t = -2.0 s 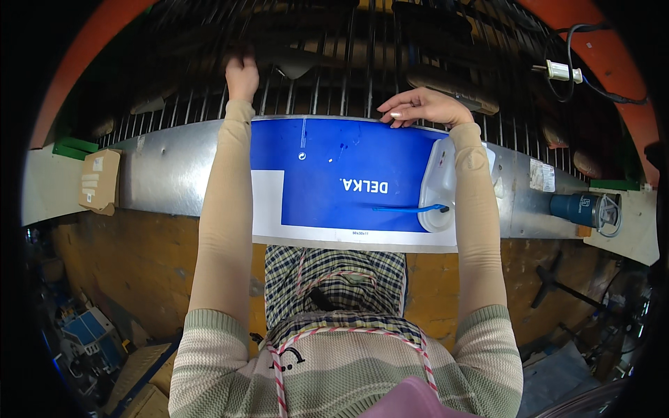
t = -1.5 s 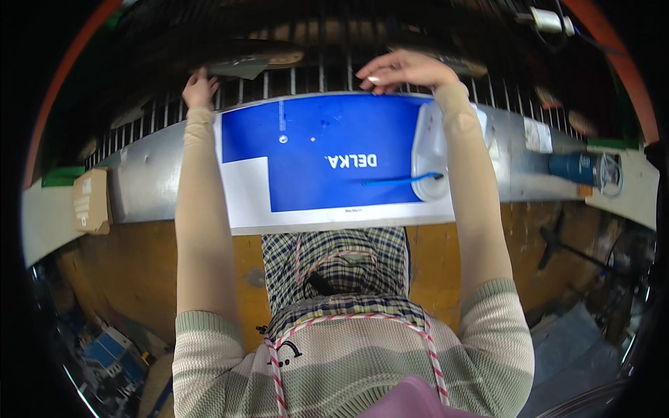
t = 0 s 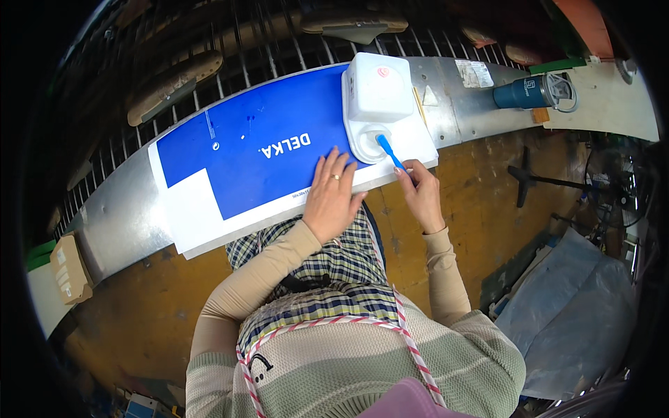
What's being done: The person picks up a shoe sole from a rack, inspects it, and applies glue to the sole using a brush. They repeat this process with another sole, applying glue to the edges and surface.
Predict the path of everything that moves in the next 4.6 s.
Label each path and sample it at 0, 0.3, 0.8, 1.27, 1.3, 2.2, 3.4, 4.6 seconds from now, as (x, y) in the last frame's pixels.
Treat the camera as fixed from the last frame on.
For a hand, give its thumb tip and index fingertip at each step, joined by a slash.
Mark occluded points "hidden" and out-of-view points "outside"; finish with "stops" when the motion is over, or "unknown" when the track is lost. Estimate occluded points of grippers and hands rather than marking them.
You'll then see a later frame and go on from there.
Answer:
blue toothbrush-style glue brush: (395, 160) (398, 162) (396, 153) (390, 184) (389, 185) (364, 186) (353, 185) (357, 185)
thin wooden stick: (420, 108) (420, 108) (420, 108) (420, 108) (420, 108) (418, 109) (373, 156) (380, 156)
left hand: (362, 193)/(353, 164) (355, 189)/(347, 161) (361, 192)/(350, 160) (371, 169)/(368, 166) (371, 167)/(369, 164) (369, 167)/(377, 178) (363, 169)/(373, 178) (366, 167)/(377, 172)
right hand: (400, 170)/(403, 172) (402, 170)/(394, 177) (404, 157)/(403, 156) (393, 178)/(383, 186) (392, 178)/(382, 186) (419, 115)/(427, 120) (395, 173)/(386, 160) (393, 166)/(394, 164)

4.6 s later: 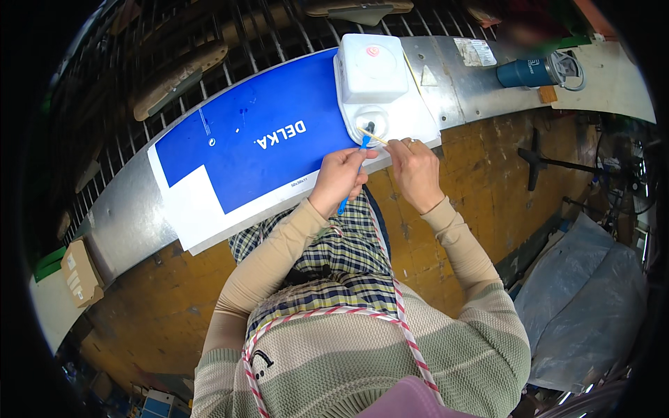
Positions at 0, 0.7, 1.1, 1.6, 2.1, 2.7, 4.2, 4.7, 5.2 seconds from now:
thin wooden stick: (376, 139) (378, 142) (376, 143) (383, 140) (386, 137) (384, 130) (395, 126) (393, 125) (399, 118)
left hand: (364, 151)/(376, 155) (355, 151)/(376, 161) (357, 154)/(374, 166) (365, 155)/(371, 170) (365, 154)/(369, 169) (366, 154)/(371, 168) (365, 157)/(368, 164) (363, 155)/(365, 160) (359, 150)/(372, 159)
right hand: (392, 149)/(393, 146) (387, 152)/(387, 152) (384, 151)/(383, 156) (393, 148)/(396, 149) (392, 141)/(397, 144) (396, 139)/(401, 141) (407, 132)/(399, 149) (406, 132)/(396, 147) (406, 130)/(392, 140)

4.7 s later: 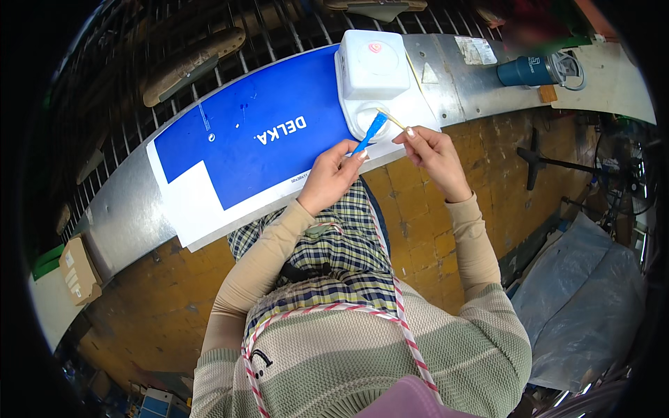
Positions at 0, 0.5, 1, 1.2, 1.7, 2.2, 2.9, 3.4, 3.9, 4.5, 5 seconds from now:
blue toothbrush-style glue brush: (354, 155) (356, 157) (357, 161) (355, 160) (353, 160) (353, 163) (348, 160) (346, 159) (326, 147) (292, 132) (207, 137)
thin wooden stick: (396, 123) (403, 117) (383, 126) (382, 129) (380, 133) (386, 128) (381, 127) (386, 120) (393, 115) stops
left hand: (363, 153)/(366, 158) (360, 147)/(373, 156) (361, 151)/(372, 163) (360, 150)/(373, 157) (358, 146)/(370, 152) (359, 149)/(373, 158) (356, 151)/(357, 143) (348, 150)/(359, 155) (316, 131)/(333, 128) (293, 132)/(294, 124) (179, 169)/(158, 170)
right hand: (408, 130)/(398, 145) (409, 129)/(394, 138) (397, 134)/(397, 132) (398, 139)/(396, 133) (393, 144)/(393, 135) (398, 139)/(400, 141) (397, 139)/(394, 133) (398, 131)/(399, 128) (408, 122)/(407, 110) (305, 154)/(299, 130) (205, 138)/(196, 129)

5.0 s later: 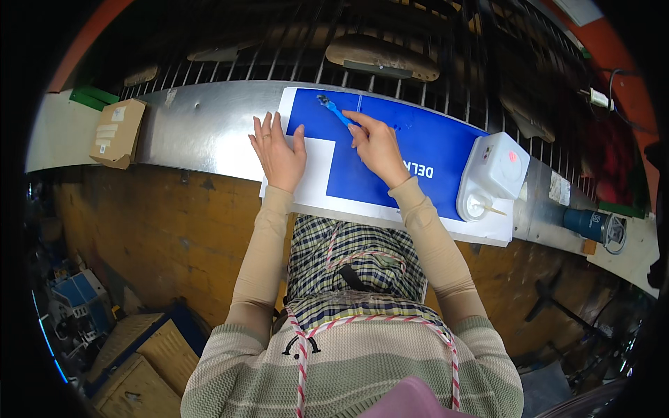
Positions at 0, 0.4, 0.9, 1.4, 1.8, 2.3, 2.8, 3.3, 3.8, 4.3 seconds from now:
olive-green sandal with tan sole: (382, 57) (382, 57) (382, 57) (386, 57) (387, 53) (388, 52) (388, 49) (391, 49) (394, 48) (396, 50)
blue toothbrush-style glue brush: (352, 126) (346, 116) (348, 118) (380, 63) (388, 69) (376, 64) (379, 57) (407, 72) (395, 64) (432, 82)
left hand: (301, 129)/(280, 114) (295, 121)/(279, 107) (284, 117)/(274, 105) (334, 50)/(339, 54) (339, 51)/(345, 54) stops
right hand: (352, 125)/(347, 112) (342, 114)/(340, 104) (345, 118)/(344, 106) (377, 60)/(376, 51) (393, 72)/(387, 61) (383, 69)/(375, 59) (381, 61)/(373, 44) (403, 74)/(401, 58) (390, 66)/(385, 51) (429, 83)/(430, 82)

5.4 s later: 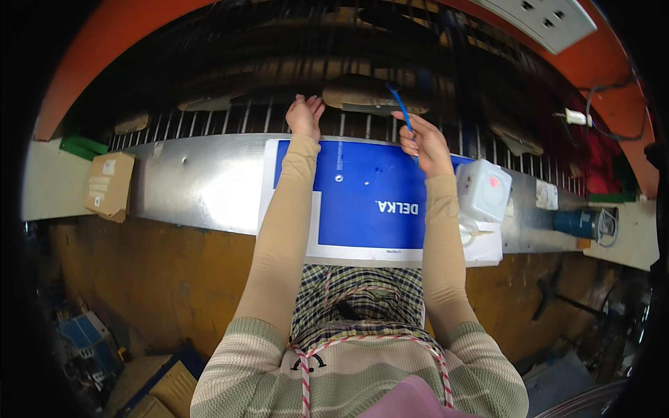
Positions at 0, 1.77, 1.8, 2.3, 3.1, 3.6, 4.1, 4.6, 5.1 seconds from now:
olive-green sandal with tan sole: (213, 97) (285, 140) (285, 142) (286, 136) (279, 134) (277, 126) (282, 127) (290, 137) (279, 131)
blue toothbrush-style glue brush: (407, 117) (315, 141) (315, 145) (319, 136) (319, 163) (325, 164) (339, 186) (327, 184) (351, 156)
left hand: (296, 93)/(305, 94) (272, 200)/(263, 174) (272, 200)/(264, 173) (275, 180)/(274, 170) (245, 174)/(273, 153) (266, 167)/(279, 173) (240, 160)/(270, 138) (246, 164)/(274, 144) (245, 163)/(270, 147)
right hand: (410, 119)/(395, 114) (317, 156)/(309, 131) (318, 161)/(310, 136) (321, 139)/(317, 115) (318, 174)/(315, 150) (344, 187)/(321, 156) (337, 194)/(331, 172) (325, 192)/(334, 192) (357, 176)/(348, 157)

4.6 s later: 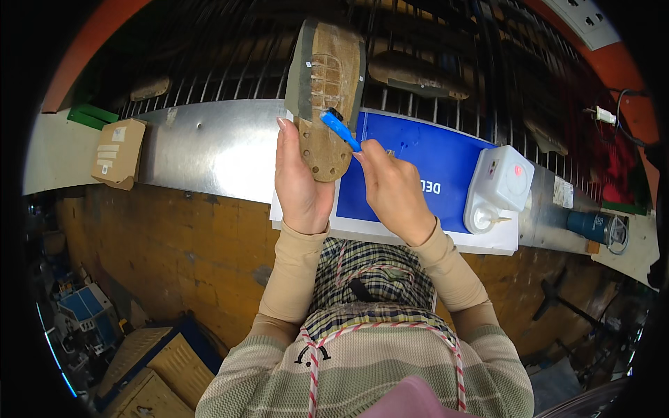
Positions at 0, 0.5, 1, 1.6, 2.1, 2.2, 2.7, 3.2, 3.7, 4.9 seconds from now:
olive-green sandal with tan sole: (326, 99) (318, 91) (316, 92) (314, 98) (353, 108) (355, 108) (362, 114) (355, 112) (322, 106) (315, 62)
blue toothbrush-style glue brush: (361, 152) (393, 123) (388, 147) (371, 186) (406, 107) (407, 102) (408, 82) (425, 68) (420, 84) (386, 133)
left hand: (277, 123)/(308, 105) (279, 119)/(307, 106) (279, 116)/(303, 119) (263, 123)/(298, 105) (282, 140)/(312, 125) (284, 144)/(308, 134) (288, 155)/(303, 153) (289, 157)/(297, 164) (271, 136)/(290, 127) (376, 120)/(396, 120)
right hand: (358, 160)/(367, 160) (397, 145)/(390, 123) (388, 163)/(372, 141) (373, 187)/(366, 177) (408, 106)/(408, 113) (409, 101)/(412, 107) (398, 84)/(404, 85) (417, 68)/(418, 69) (421, 90)/(420, 90) (396, 137)/(384, 135)

